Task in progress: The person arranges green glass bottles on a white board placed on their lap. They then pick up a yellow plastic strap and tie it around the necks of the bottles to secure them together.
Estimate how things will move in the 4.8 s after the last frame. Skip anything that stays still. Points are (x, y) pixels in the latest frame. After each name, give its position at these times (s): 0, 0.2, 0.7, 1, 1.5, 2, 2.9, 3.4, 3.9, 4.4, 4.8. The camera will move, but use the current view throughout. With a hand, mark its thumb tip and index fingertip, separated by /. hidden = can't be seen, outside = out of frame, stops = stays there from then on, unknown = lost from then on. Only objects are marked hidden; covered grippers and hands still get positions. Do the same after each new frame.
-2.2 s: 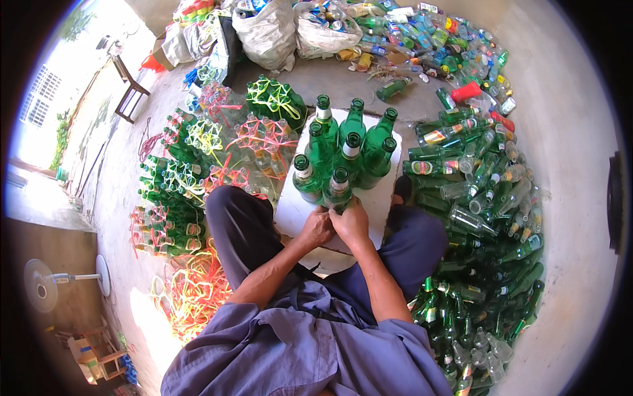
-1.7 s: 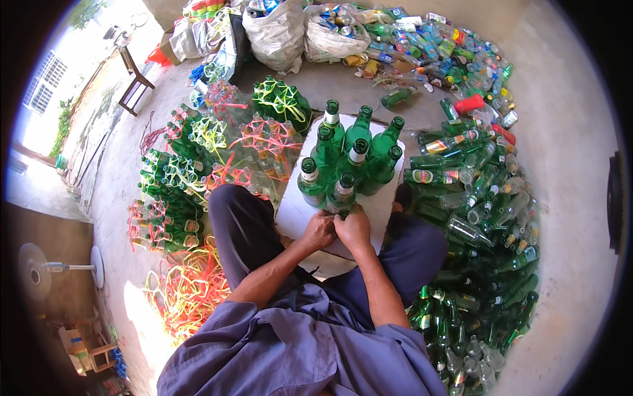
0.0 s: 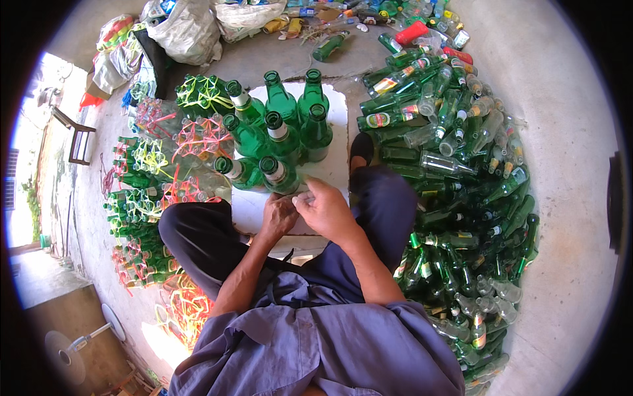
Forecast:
green glass beer bottle with label: (388, 120) (388, 120) (388, 120) (388, 120) (388, 120) (378, 117) (369, 118) (357, 115) (286, 170) (274, 178) (288, 175)
left hand: (297, 206)/(300, 201) (297, 210)/(300, 205) (297, 214)/(300, 210) (298, 218)/(301, 211) (298, 219)/(298, 212) (300, 218)/(298, 210) (306, 223)/(301, 212) (306, 208)/(308, 205) (304, 208)/(308, 204) stops
right hand: (296, 199)/(301, 179) (344, 181)/(351, 155) (380, 161)/(382, 159) (363, 160)/(366, 153) (395, 126)/(400, 129) (395, 119)/(397, 126) (385, 125)/(389, 126) (392, 122)/(398, 115) (348, 164)/(356, 150) (319, 168)/(328, 161) (322, 177)/(330, 163)

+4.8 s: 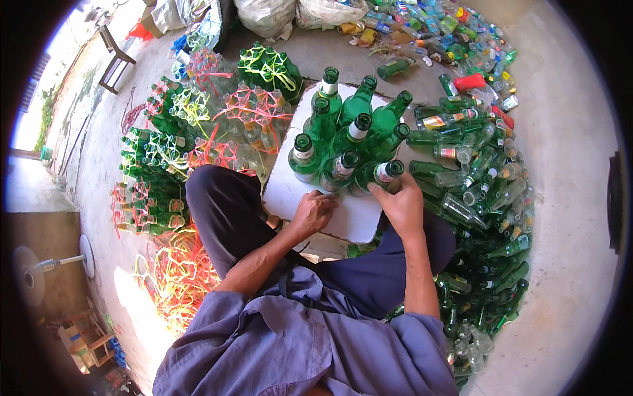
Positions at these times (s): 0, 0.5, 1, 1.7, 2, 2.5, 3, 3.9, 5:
green glass beer bottle with label: (374, 176) (372, 176) (363, 174) (368, 172) (370, 172) (373, 174) (378, 178) (385, 182) (387, 173)
left hand: (330, 210)/(337, 205) (324, 209)/(332, 202) (321, 208)/(328, 201) (312, 201)/(315, 198) (297, 189)/(303, 187) (281, 133)/(295, 127) (299, 122)/(316, 118) (307, 115)/(319, 110) (185, 212)/(191, 211)
right hand: (374, 188)/(383, 177) (358, 195)/(364, 180) (354, 192)/(358, 179) (366, 189)/(361, 183) (377, 184)/(371, 181) (406, 154)/(393, 145) (408, 145)/(389, 132) (405, 138)/(390, 127) unknown

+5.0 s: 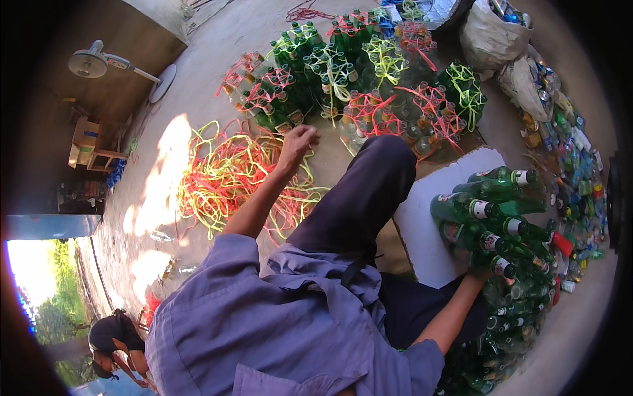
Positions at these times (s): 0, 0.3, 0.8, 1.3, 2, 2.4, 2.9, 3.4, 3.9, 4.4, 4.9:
yellow plastic strap: (309, 196) (309, 196) (309, 196) (308, 204) (304, 205) (304, 202) (307, 210) (300, 212) (307, 210) (313, 218) (266, 153)
left hand: (316, 134)/(319, 138) (298, 227)/(293, 232) (298, 205)/(293, 201) (293, 211)/(292, 206) (293, 216)/(291, 210) (289, 199)/(288, 192) (285, 224)/(284, 220) (268, 245)/(267, 245) (303, 223)/(303, 219) (310, 226)/(309, 226) (254, 138)/(257, 134)

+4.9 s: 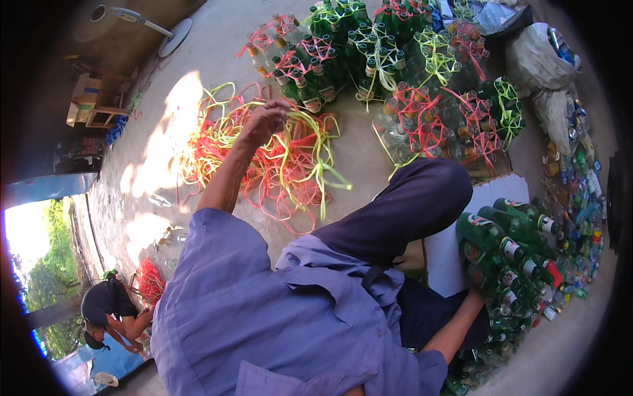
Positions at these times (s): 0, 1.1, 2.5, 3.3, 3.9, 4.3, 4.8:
yellow plastic strap: (309, 144) (405, 99) (402, 174) (393, 175) (405, 186) (426, 183) (392, 190)
left hand: (284, 113)/(288, 109) (450, 80)/(461, 76) (305, 187)/(312, 180) (253, 183)/(259, 186) (341, 199)/(345, 180) (317, 188)/(316, 187) (309, 127)/(314, 133)

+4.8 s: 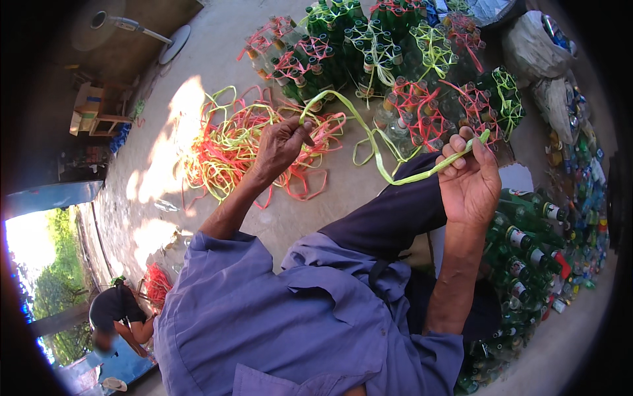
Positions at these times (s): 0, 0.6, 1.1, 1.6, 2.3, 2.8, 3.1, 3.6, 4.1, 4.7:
yellow plastic strap: (394, 181) (385, 151) (447, 156) (462, 179) (436, 147) (441, 145) (442, 140) (471, 142) (494, 147) (534, 184)
left hand: (308, 124)/(314, 130) (341, 43)/(385, 70) (372, 97)/(387, 104) (338, 192)/(354, 186) (362, 86)/(389, 108) (431, 70)/(467, 109) (421, 131)/(433, 124) (336, 176)/(344, 171) (345, 157)/(349, 156) (393, 179)/(396, 167)
right hand: (481, 142)/(462, 129) (405, 157)/(395, 133) (481, 153)/(460, 151) (588, 191)/(575, 175) (464, 142)/(451, 140) (402, 149)/(396, 156) (447, 135)/(437, 133) (544, 145)/(522, 120) (577, 176)/(562, 142) unknown

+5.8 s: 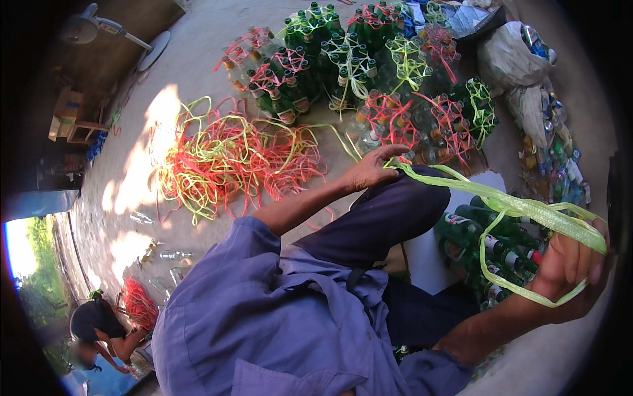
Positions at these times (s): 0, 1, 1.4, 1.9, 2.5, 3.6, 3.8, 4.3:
yellow plastic strap: (504, 202) (472, 136) (438, 160) (420, 149) (422, 140) (479, 177) (471, 174) (480, 184)
left hand: (394, 175)/(407, 149) (319, 120)/(323, 122) (342, 79)/(355, 91) (436, 89)/(455, 118) (410, 133)/(419, 132) (286, 192)/(287, 187) (302, 174)/(304, 176) (356, 124)/(364, 140)

